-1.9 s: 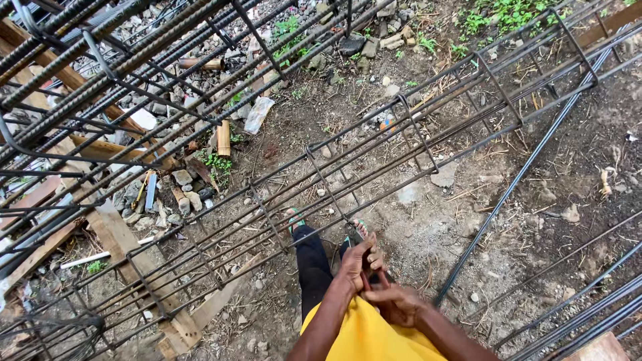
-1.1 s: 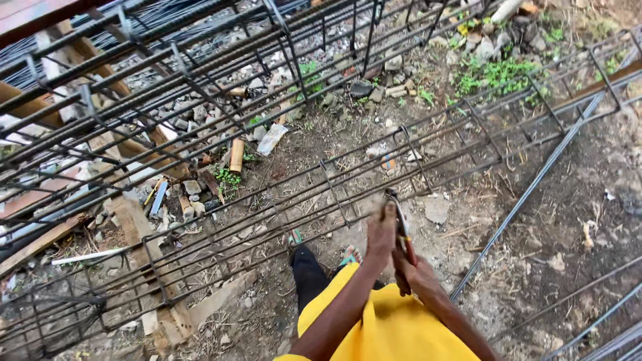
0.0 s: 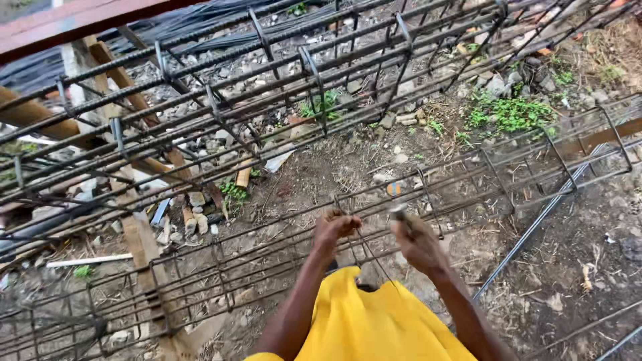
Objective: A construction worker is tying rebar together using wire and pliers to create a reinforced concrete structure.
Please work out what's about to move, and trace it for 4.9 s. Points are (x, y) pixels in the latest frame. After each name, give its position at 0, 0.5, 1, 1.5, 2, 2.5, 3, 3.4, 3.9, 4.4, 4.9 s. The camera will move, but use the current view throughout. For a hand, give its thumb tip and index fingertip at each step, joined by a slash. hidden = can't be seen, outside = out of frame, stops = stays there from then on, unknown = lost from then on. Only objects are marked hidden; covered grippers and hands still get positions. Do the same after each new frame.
red-handled pliers: (405, 223) (372, 215) (364, 195) (354, 193) (339, 182) (333, 177) (338, 180) (343, 183) (363, 157) (352, 150) (341, 152)
thin tie wire: (369, 251) (344, 221) (336, 206) (335, 199) hidden hidden hidden hidden (335, 181) (333, 185) (327, 184)
left hand: (350, 218)/(347, 213) (349, 218)/(348, 214) (332, 206)/(332, 203) (330, 197)/(333, 196) (335, 191)/(335, 196) (337, 191)/(330, 187) (336, 195)/(332, 194) (332, 191)/(331, 189) (333, 186)/(331, 190) (330, 187)/(329, 185) (328, 186)/(318, 184)
right hand: (392, 222)/(394, 228) (361, 223)/(363, 226) (371, 206)/(369, 207) (358, 204)/(357, 206) (345, 186)/(340, 187) (336, 182)/(332, 185) (339, 187)/(342, 185) (328, 191)/(332, 190) (379, 153)/(357, 158) (360, 149)/(351, 159) (349, 152)/(340, 157)

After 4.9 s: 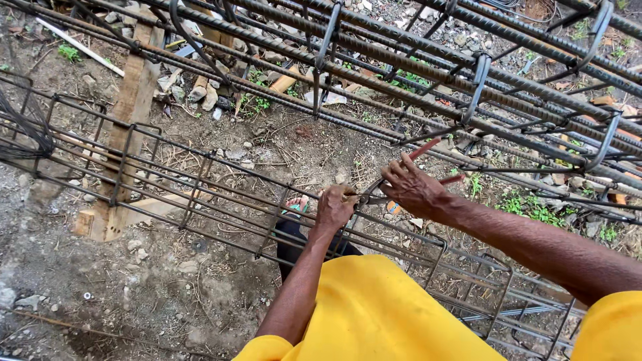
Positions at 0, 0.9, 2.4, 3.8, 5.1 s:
red-handled pliers: (396, 183) (403, 199) (409, 187) (397, 182) (413, 196)
left hand: (354, 196)/(348, 190) (383, 206)/(381, 191) (400, 190)/(395, 176) (404, 203)/(397, 198) (407, 214)/(408, 182)
right hand: (404, 191)/(391, 185) (399, 214)/(395, 196) (427, 193)/(421, 185) (419, 174)/(402, 165) (426, 197)/(407, 180)

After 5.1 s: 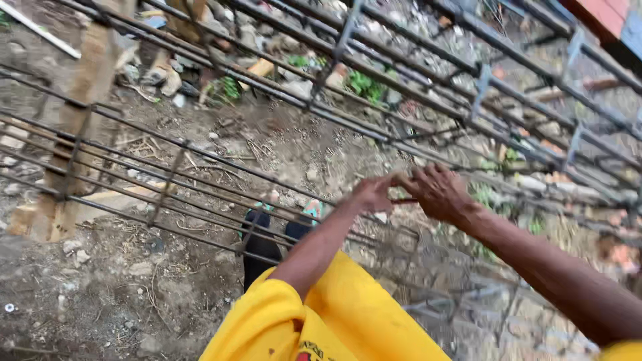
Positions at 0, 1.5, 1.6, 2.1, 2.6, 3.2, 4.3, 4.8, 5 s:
red-handled pliers: (401, 192) (336, 339) (337, 348) (373, 360) outside outside (389, 356) outside (443, 353)
thin tie wire: hidden hidden hidden hidden outside hidden (345, 336) hidden hidden
left hand: (394, 208)/(394, 178) (335, 333)/(334, 342) (338, 345)/(337, 355) (334, 290)/(331, 300) outside outside (351, 344)/(338, 317) (372, 325)/(358, 287) (379, 324)/(365, 283)
right hand: (416, 192)/(399, 176) (334, 353)/(346, 328) outside/(343, 334) outside outside outside outside outside (432, 352)/(430, 353)

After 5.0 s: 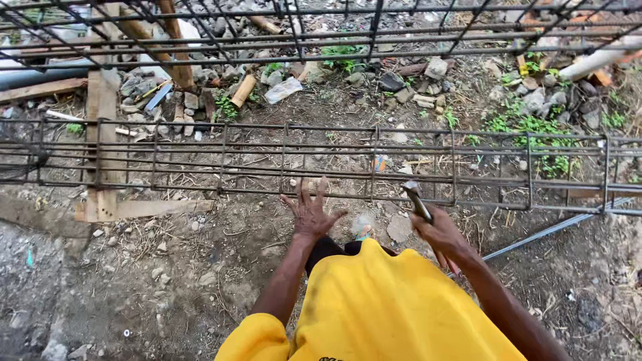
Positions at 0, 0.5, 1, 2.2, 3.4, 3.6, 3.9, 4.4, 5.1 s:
red-handled pliers: (426, 218) (377, 192) (361, 188) (388, 184) (414, 168) (408, 200) (405, 241) (376, 220) (367, 211)
left hand: (350, 208)/(325, 177) (353, 201)/(322, 173) (349, 200)/(321, 175) (358, 199)/(350, 198) (338, 178)/(334, 182) (337, 195)/(337, 192) (344, 195)/(346, 193) (348, 181)/(345, 194) (338, 186)/(342, 192)
right hand: (413, 220)/(414, 223) (361, 184)/(363, 188) (346, 186)/(348, 187) (375, 176)/(376, 179) (393, 162)/(398, 175) (388, 207)/(394, 218) (384, 237)/(383, 253) (364, 212)/(365, 212) (356, 206)/(356, 209)

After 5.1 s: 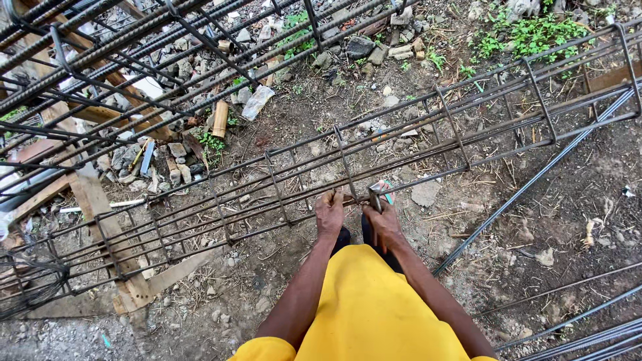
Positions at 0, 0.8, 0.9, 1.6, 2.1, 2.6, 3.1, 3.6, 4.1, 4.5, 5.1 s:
red-handled pliers: (377, 208) (374, 205) (373, 204) (372, 203) (373, 203) (371, 209) (362, 213) (359, 232) (400, 238) (384, 223) (387, 211)
thin tie wire: (348, 201) (355, 201) (354, 200) (356, 193) (363, 194) (358, 200) (362, 198) (360, 198) (362, 200) stops
left hand: (338, 195)/(345, 199) (350, 205)/(352, 203) (353, 202)/(352, 201) (365, 195)/(353, 198) (357, 191)/(351, 189) (363, 199)/(358, 209) (360, 197)/(356, 202) (361, 197)/(354, 203) (359, 199)/(356, 202) (361, 203)/(359, 204) (361, 205)/(359, 206)
right hand: (364, 206)/(366, 209) (355, 202)/(359, 206) (355, 202)/(359, 207) (357, 199)/(359, 202) (364, 204)/(365, 208) (355, 211)/(358, 211) (353, 213)/(366, 212) (366, 205)/(362, 213) (390, 225)/(386, 228) (389, 241)/(383, 216) (377, 225)/(378, 220)

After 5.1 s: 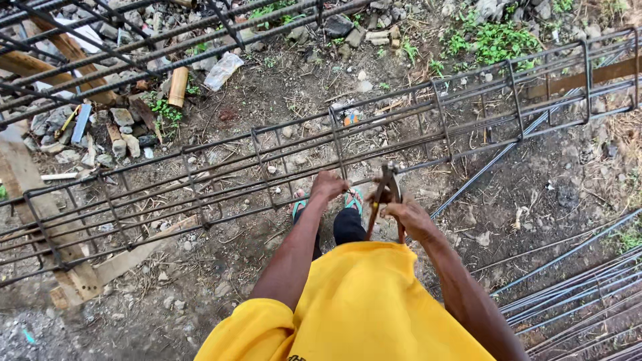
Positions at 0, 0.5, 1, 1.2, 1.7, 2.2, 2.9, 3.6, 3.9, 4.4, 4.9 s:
red-handled pliers: (387, 199) (373, 204) (373, 201) (373, 200) (365, 205) (362, 209) (372, 231) (378, 223) (380, 233) (366, 215) (379, 227)
left hand: (345, 190)/(343, 191) (348, 190)/(347, 190) (348, 188)/(345, 187) (347, 185)/(343, 189) (342, 191)/(346, 190) (344, 184)/(341, 188) (370, 218)/(364, 226) (367, 200)/(367, 209) (378, 204)/(383, 211) (370, 202)/(369, 209) (376, 202)/(378, 212)
right hand: (378, 212)/(377, 206) (392, 224)/(372, 199) (388, 220)/(374, 198) (387, 221)/(372, 199) (376, 226)/(368, 209) (368, 226)/(370, 220) (369, 231)/(363, 234) (393, 238)/(399, 245) (397, 226)/(392, 260) (383, 241)/(383, 238) (397, 263)/(385, 239)

